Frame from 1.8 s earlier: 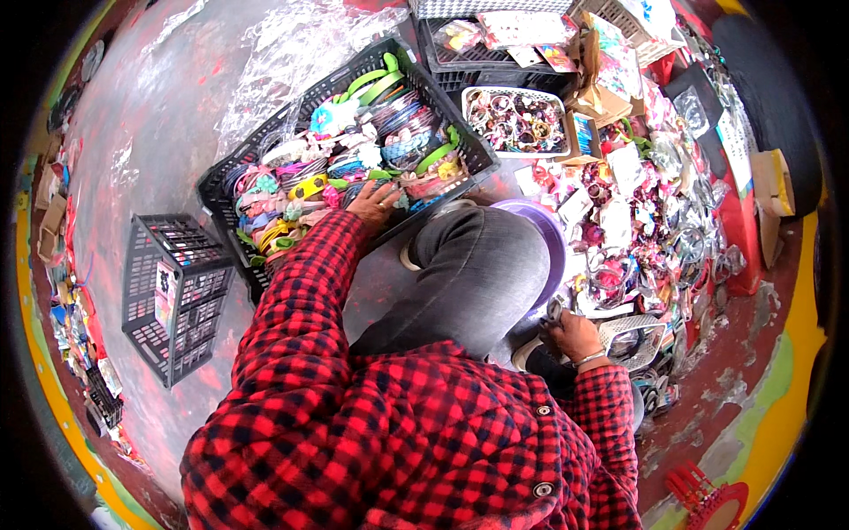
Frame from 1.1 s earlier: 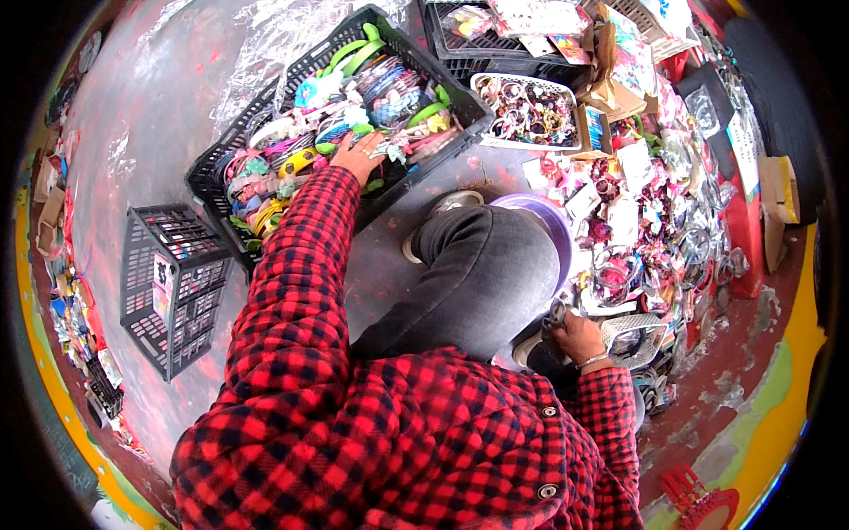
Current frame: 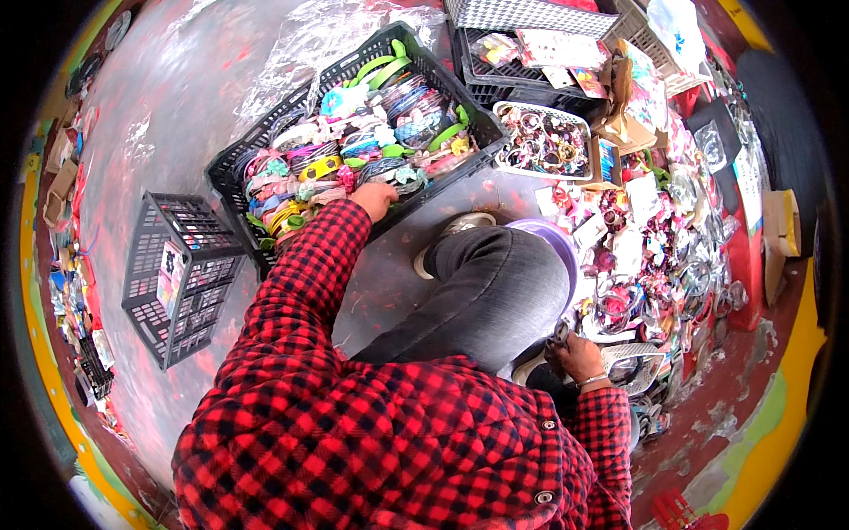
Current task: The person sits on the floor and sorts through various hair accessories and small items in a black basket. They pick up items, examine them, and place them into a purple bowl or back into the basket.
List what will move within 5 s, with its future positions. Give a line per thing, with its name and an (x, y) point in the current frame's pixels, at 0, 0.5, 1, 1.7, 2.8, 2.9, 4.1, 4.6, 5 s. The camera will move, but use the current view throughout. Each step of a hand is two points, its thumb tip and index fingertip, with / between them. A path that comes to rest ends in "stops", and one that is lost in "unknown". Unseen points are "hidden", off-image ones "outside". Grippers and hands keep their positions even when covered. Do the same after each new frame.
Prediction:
left hand: (385, 197)/(393, 195) (392, 183)/(405, 171) (383, 205)/(394, 206) (391, 201)/(401, 195) (386, 198)/(383, 189) (386, 197)/(382, 189) (389, 180)/(400, 165) (398, 192)/(409, 181) (400, 195)/(416, 182)

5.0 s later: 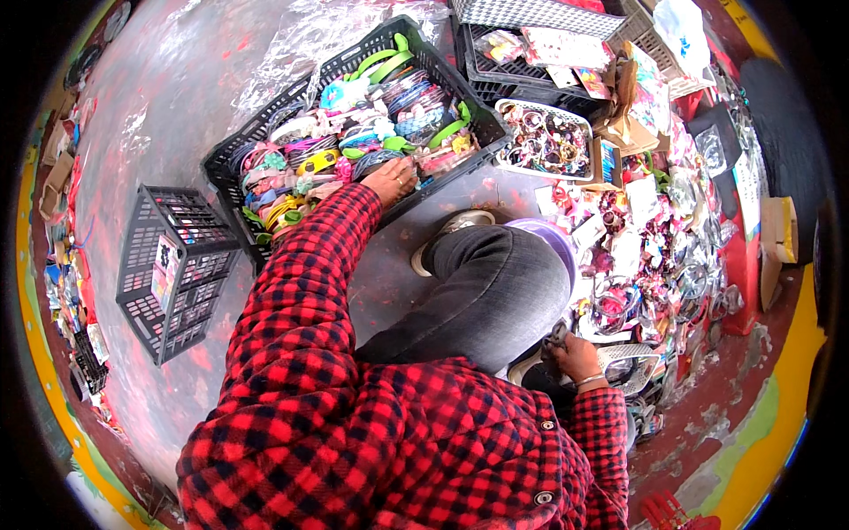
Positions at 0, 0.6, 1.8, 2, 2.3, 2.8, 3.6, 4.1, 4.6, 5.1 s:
gray-brown cleaning cloth: (554, 337) hidden hidden hidden hidden (486, 153) (571, 297) (579, 317) (589, 344) (585, 342)
bundle of gray headbands with mint flower: (383, 167) (380, 165) (369, 149) (367, 158) (369, 160) (371, 158) (379, 165) (383, 161) stops
left hand: (400, 190)/(415, 177) (408, 196)/(423, 186) (389, 166)/(402, 154) (393, 177)/(406, 164) (394, 179)/(411, 163) (363, 192)/(371, 182) (389, 211)/(395, 206) (393, 172)/(388, 162) (385, 201)/(384, 198) (383, 178)/(378, 179)
right hand: (551, 346)/(566, 346) (479, 193)/(466, 188) (442, 177)/(446, 176) (440, 175)/(443, 172) (445, 170)/(440, 164) (485, 159)/(481, 138) (565, 299)/(565, 285) (571, 323)/(572, 310) (583, 347)/(585, 334) (578, 346)/(581, 332)

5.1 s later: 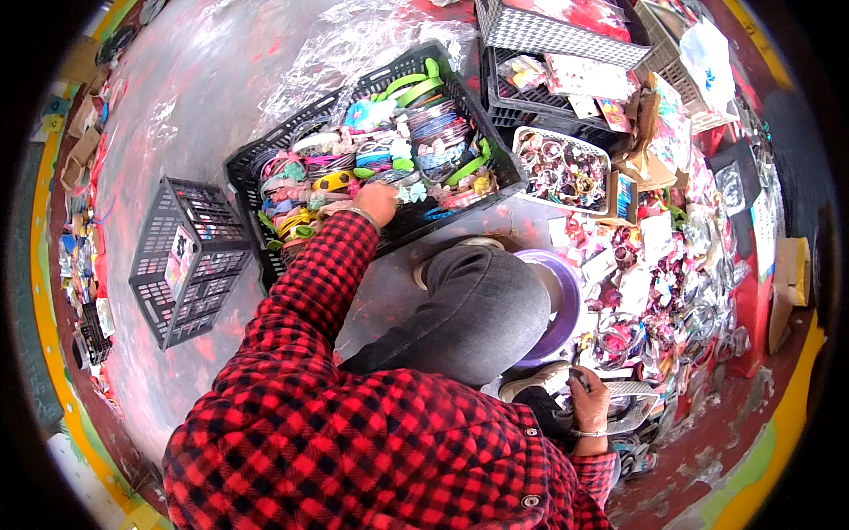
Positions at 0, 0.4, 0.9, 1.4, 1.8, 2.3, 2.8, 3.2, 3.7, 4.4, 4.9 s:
gray-brown cleaning cloth: (580, 379) (576, 375) (573, 373) (575, 377) (575, 381) (573, 383) (615, 415) (694, 432) hidden hidden (656, 396)
left hand: (398, 197)/(392, 199) (403, 203)/(399, 204) (407, 206)/(416, 196) (408, 208)/(414, 197) (374, 153)/(373, 151) (259, 68)/(238, 74) (412, 126)/(416, 133) (693, 318)/(690, 324) (651, 299)/(644, 305) (643, 317)/(635, 322) (654, 313)/(644, 317)
right hand: (572, 382)/(576, 368) (571, 378)/(575, 364) (568, 378)/(572, 366) (569, 381)/(572, 368) (570, 383)/(575, 371) (565, 384)/(573, 376) (628, 401)/(615, 395) (697, 439)/(702, 424) (630, 349)/(631, 343) (654, 334)/(656, 333) (684, 380)/(681, 373)

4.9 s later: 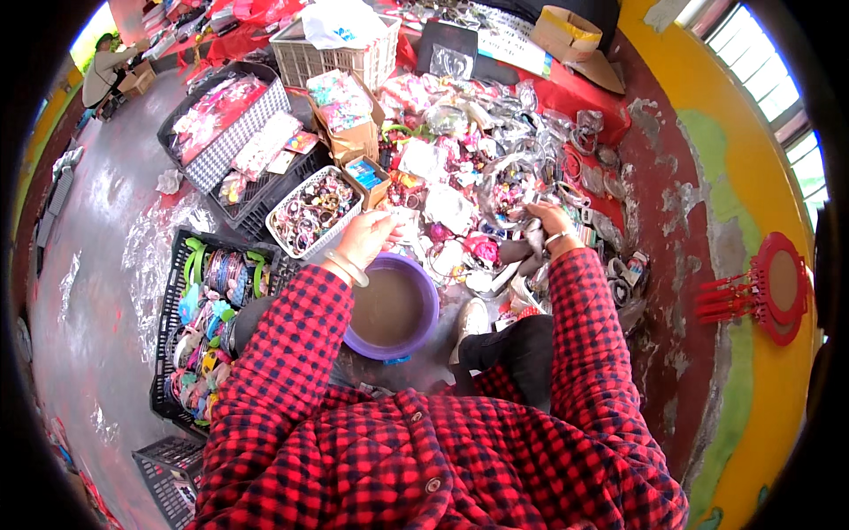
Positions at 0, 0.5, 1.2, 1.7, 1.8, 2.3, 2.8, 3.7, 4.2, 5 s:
gray-brown cleaning cloth: (528, 238) (466, 248) (459, 220) (468, 198) (472, 196) (497, 201) (423, 250) (518, 224) (444, 226) (461, 231)
bundle of thin brown headbands: (511, 189) (405, 191) (426, 207) (411, 196) (413, 195) (405, 203) (424, 230) (403, 200) (432, 215) (428, 213)
left hand: (395, 216)/(402, 225) (400, 214)/(410, 208) (424, 229)/(433, 217) (410, 227)/(415, 215) (413, 229)/(417, 218) (412, 235)/(415, 236) (426, 275)/(429, 280) (388, 239)/(396, 237) (422, 252)/(427, 244) (430, 269)/(431, 262)
right hand: (529, 204)/(523, 203) (463, 208)/(457, 210) (493, 185)/(474, 174) (505, 180)/(498, 170) (515, 177)/(506, 168) (539, 174)/(514, 154) (422, 252)/(433, 246) (551, 178)/(522, 186) (478, 190)/(441, 184) (488, 183)/(469, 183)

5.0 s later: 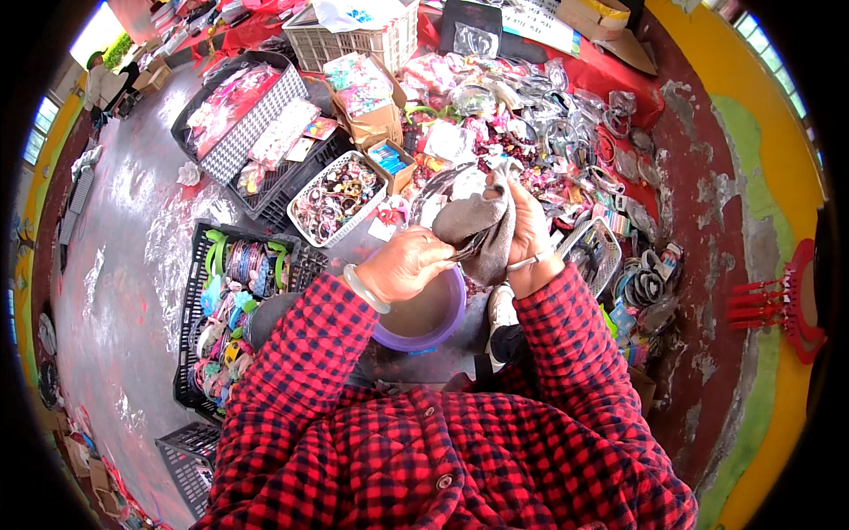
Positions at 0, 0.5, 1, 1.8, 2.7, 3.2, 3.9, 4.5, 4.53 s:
gray-brown cleaning cloth: (483, 225) (448, 229) (471, 221) (449, 216) (416, 250) (417, 245) (413, 260) stops
bundle of thin brown headbands: (446, 205) (431, 184) (443, 191) (428, 183) (403, 215) (413, 203) (397, 210) stops
left hand: (448, 267)/(450, 259) (435, 239)/(436, 235) (435, 236)/(435, 222) (434, 226)/(436, 227) (380, 186)/(401, 199) (382, 184)/(412, 189) (361, 182)/(387, 188) stops
right hand: (511, 172)/(490, 172) (473, 189)/(443, 190) (501, 175)/(475, 172) (450, 207)/(439, 199) (416, 262)/(420, 254) (420, 252)/(422, 248) (414, 263)/(419, 257) stops

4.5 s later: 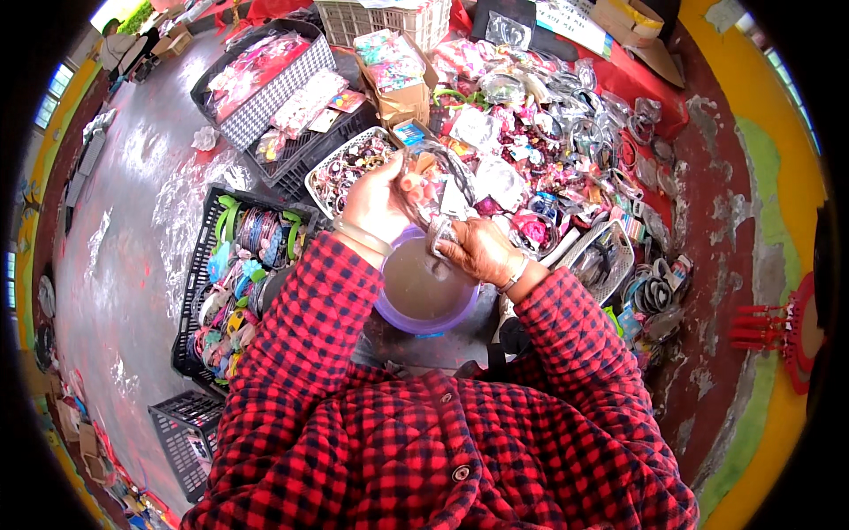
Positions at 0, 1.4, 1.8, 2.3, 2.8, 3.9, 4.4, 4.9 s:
gray-brown cleaning cloth: (442, 235) (530, 207) (561, 195) (532, 231) (550, 217) (454, 232) (483, 243) (496, 245)
bundle of thin brown headbands: (436, 184) (445, 204) (445, 208) (446, 222) (447, 224) hidden (462, 235) (465, 228)
left hand: (400, 155)/(419, 161) (436, 186)/(440, 206) (441, 193)/(441, 215) (446, 205)/(442, 223) (448, 208)/(442, 229) (472, 246)/(479, 239) (466, 248)/(468, 254) (447, 237)/(453, 245)
right hand: (438, 244)/(450, 238) (553, 182)/(548, 175) (567, 199)/(572, 190) (553, 191)/(557, 192) (571, 171)/(562, 170) (454, 236)/(460, 216) (484, 210)/(488, 230) (509, 193)/(487, 220)

